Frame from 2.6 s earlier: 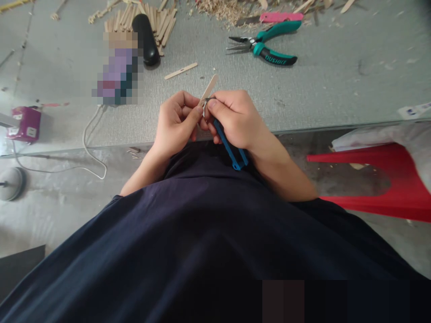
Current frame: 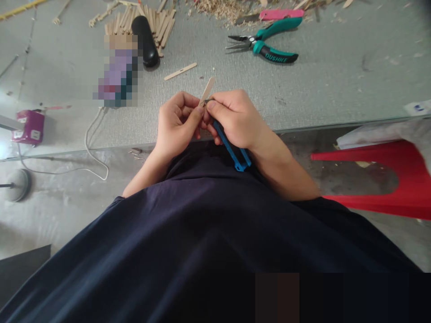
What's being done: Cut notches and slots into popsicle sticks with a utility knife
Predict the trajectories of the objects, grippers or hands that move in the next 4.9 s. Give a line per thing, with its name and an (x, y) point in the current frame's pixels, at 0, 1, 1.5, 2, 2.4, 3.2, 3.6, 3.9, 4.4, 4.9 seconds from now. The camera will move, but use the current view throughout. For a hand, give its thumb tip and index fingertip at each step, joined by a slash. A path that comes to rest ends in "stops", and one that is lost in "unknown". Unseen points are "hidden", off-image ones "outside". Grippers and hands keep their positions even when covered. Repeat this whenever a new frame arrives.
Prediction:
right hand: (196, 102)/(209, 123) (193, 101)/(207, 111) (197, 101)/(207, 109) (202, 102)/(210, 108) (202, 104)/(208, 107) (193, 104)/(204, 111) (203, 101)/(209, 108) (197, 106)/(208, 112) (195, 104)/(207, 109) (205, 97)/(212, 105)

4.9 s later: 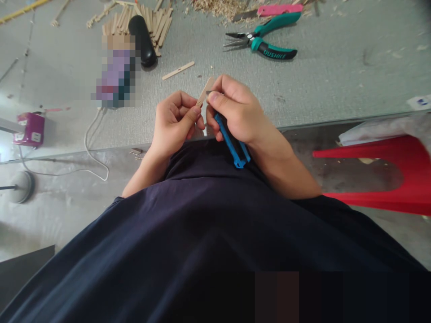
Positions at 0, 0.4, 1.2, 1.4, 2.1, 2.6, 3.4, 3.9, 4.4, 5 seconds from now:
left hand: (200, 107)/(196, 110) (200, 104)/(197, 107) (200, 110)/(195, 111) (201, 109)/(195, 112) (199, 105)/(195, 108) (202, 107)/(196, 111) (201, 107)/(195, 110) (200, 104)/(195, 109) (204, 103)/(195, 109) (205, 99)/(195, 109)
right hand: (203, 96)/(210, 104) (197, 100)/(205, 105) (198, 104)/(204, 108) (199, 104)/(204, 110) (197, 103)/(207, 109) (195, 97)/(207, 107) (194, 101)/(205, 109) (192, 100)/(206, 109) (203, 78)/(216, 97) (195, 100)/(207, 106)

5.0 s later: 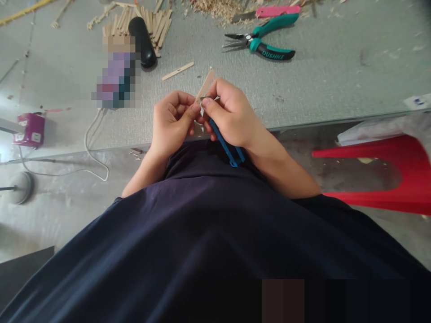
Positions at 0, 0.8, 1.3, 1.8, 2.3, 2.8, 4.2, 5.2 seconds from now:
wooden popsicle stick: (201, 95) (202, 93) (201, 97) (198, 90) (195, 90) (192, 89) (205, 91) (204, 91)
blue and black utility knife: (224, 135) (223, 135) (225, 137) (224, 133) (230, 124) (225, 131) stops
left hand: (205, 99)/(195, 109) (209, 96)/(195, 108) (208, 99)/(195, 111) (203, 99)/(194, 100) (194, 109)/(197, 107) (191, 94)/(188, 101) (205, 98)/(203, 106) (204, 93)/(201, 105)
right hand: (194, 100)/(206, 106) (194, 94)/(207, 105) (187, 102)/(205, 108) (194, 92)/(212, 101) (218, 68)/(228, 87) (200, 84)/(209, 99) (195, 92)/(207, 113) (199, 94)/(206, 109)

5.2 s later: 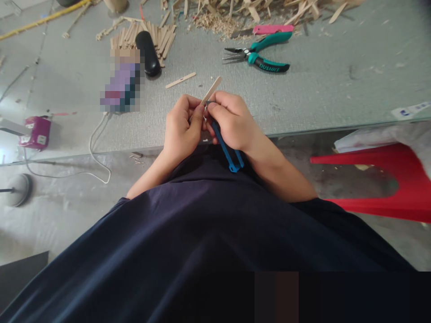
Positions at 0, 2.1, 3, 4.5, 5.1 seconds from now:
left hand: (205, 101)/(203, 112) (203, 114)/(199, 121) (203, 116)/(197, 120) (204, 111)/(197, 117) (207, 112)/(197, 120)
right hand: (201, 102)/(207, 116) (199, 109)/(207, 123) (200, 108)/(208, 121) (191, 101)/(205, 121) (194, 101)/(205, 121)

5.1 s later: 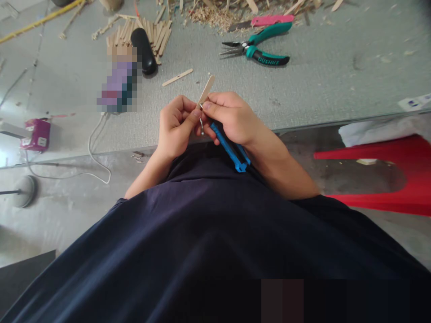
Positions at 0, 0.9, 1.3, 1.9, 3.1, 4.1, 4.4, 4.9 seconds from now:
left hand: (203, 110)/(194, 118) (204, 107)/(195, 115) (202, 107)/(196, 114) (201, 105)/(196, 112) (202, 106)/(194, 112) (201, 107)/(196, 113) (202, 107)/(196, 113) (205, 100)/(196, 112)
right hand: (190, 98)/(203, 118) (192, 101)/(201, 121) (196, 91)/(205, 114) (195, 99)/(204, 117) (190, 98)/(203, 116) (194, 95)/(206, 116) (189, 100)/(203, 120) (190, 102)/(202, 120)

